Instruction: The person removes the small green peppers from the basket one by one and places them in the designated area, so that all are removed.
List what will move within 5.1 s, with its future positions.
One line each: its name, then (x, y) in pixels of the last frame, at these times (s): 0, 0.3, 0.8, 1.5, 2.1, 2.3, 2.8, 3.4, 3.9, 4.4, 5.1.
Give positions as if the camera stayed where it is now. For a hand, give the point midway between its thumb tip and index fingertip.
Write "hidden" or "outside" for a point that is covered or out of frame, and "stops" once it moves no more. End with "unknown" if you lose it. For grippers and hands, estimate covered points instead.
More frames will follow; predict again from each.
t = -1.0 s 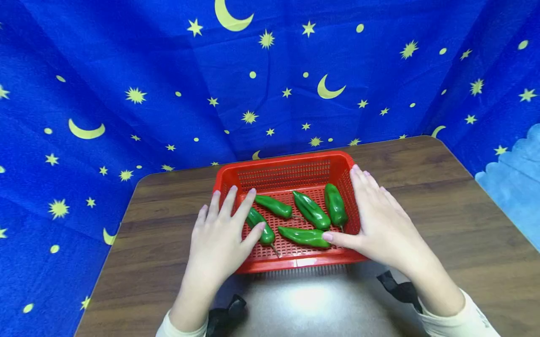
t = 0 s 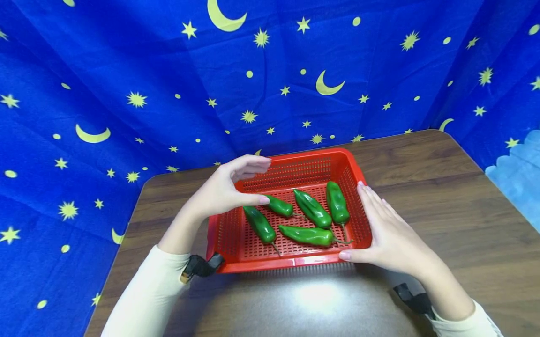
small green pepper: (278, 207) (278, 207) (278, 207) (278, 207) (276, 205) (276, 205) (275, 206) (277, 204) (276, 196) (273, 186) (270, 178)
left hand: (267, 181) (268, 177) (278, 187) (279, 203) (277, 204) (277, 207) (275, 209) (279, 208) (278, 200) (277, 190) (279, 176)

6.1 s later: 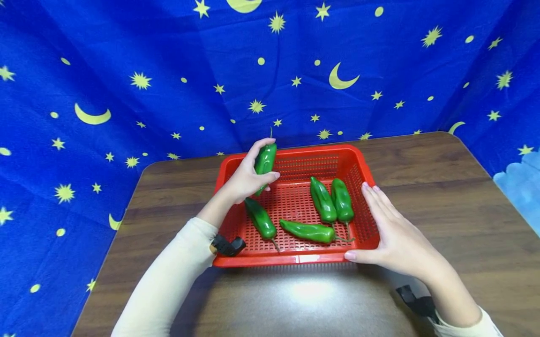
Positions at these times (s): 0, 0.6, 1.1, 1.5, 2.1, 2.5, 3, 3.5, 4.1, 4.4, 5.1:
small green pepper: (265, 162) (252, 160) (235, 156) (211, 158) (169, 167) (154, 176) (161, 184) (172, 193) (185, 202) (186, 204) (186, 206)
left hand: (275, 157) (264, 153) (249, 147) (231, 145) (201, 151) (181, 161) (174, 174) (180, 186) (188, 194) stops

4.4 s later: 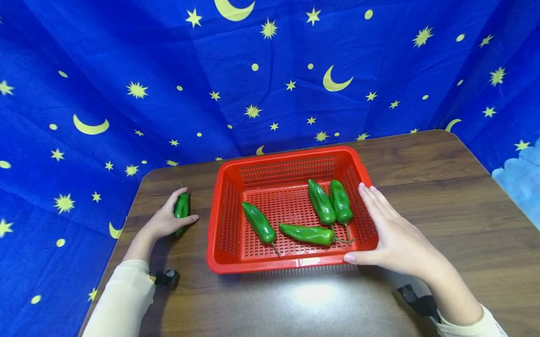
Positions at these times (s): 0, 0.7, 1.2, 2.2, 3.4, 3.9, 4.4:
left hand: (190, 201) (190, 203) (185, 205) (219, 163) (308, 166) (318, 179) (324, 189)

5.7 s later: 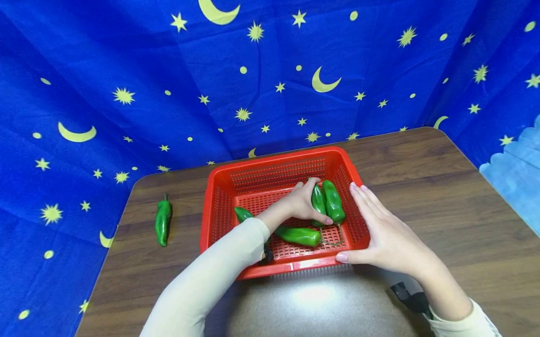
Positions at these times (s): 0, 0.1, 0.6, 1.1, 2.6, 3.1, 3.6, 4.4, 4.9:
small green pepper: (318, 202) (318, 201) (318, 198) (318, 191) (308, 174) (282, 168) (251, 162) (192, 163) (161, 181)
left hand: (324, 200) (325, 200) (325, 196) (324, 187) (320, 167) (292, 161) (266, 153) (205, 153) (175, 169)

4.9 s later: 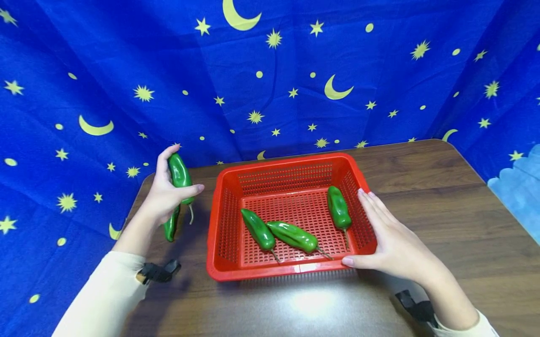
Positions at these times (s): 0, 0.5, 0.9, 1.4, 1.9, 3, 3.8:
small green pepper: (181, 176) (180, 194) (194, 210) (199, 217) (201, 219) (195, 222) (195, 222)
left hand: (189, 166) (187, 187) (199, 201) (204, 207) (207, 207) (198, 182) (271, 157)

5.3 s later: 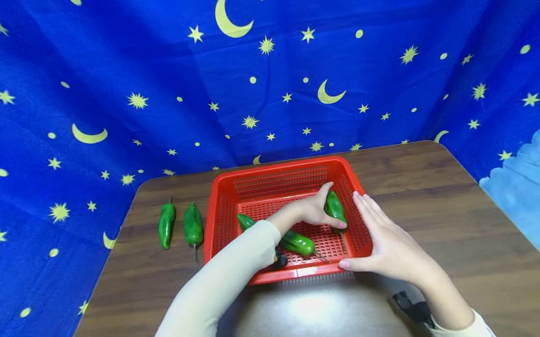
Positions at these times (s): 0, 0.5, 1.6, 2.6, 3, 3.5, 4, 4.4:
small green pepper: (335, 209) (334, 208) (332, 201) (332, 195) (332, 187) (323, 178) (297, 172) (258, 168)
left hand: (337, 202) (340, 203) (339, 202) (340, 194) (342, 183) (332, 172) (309, 165) (269, 161)

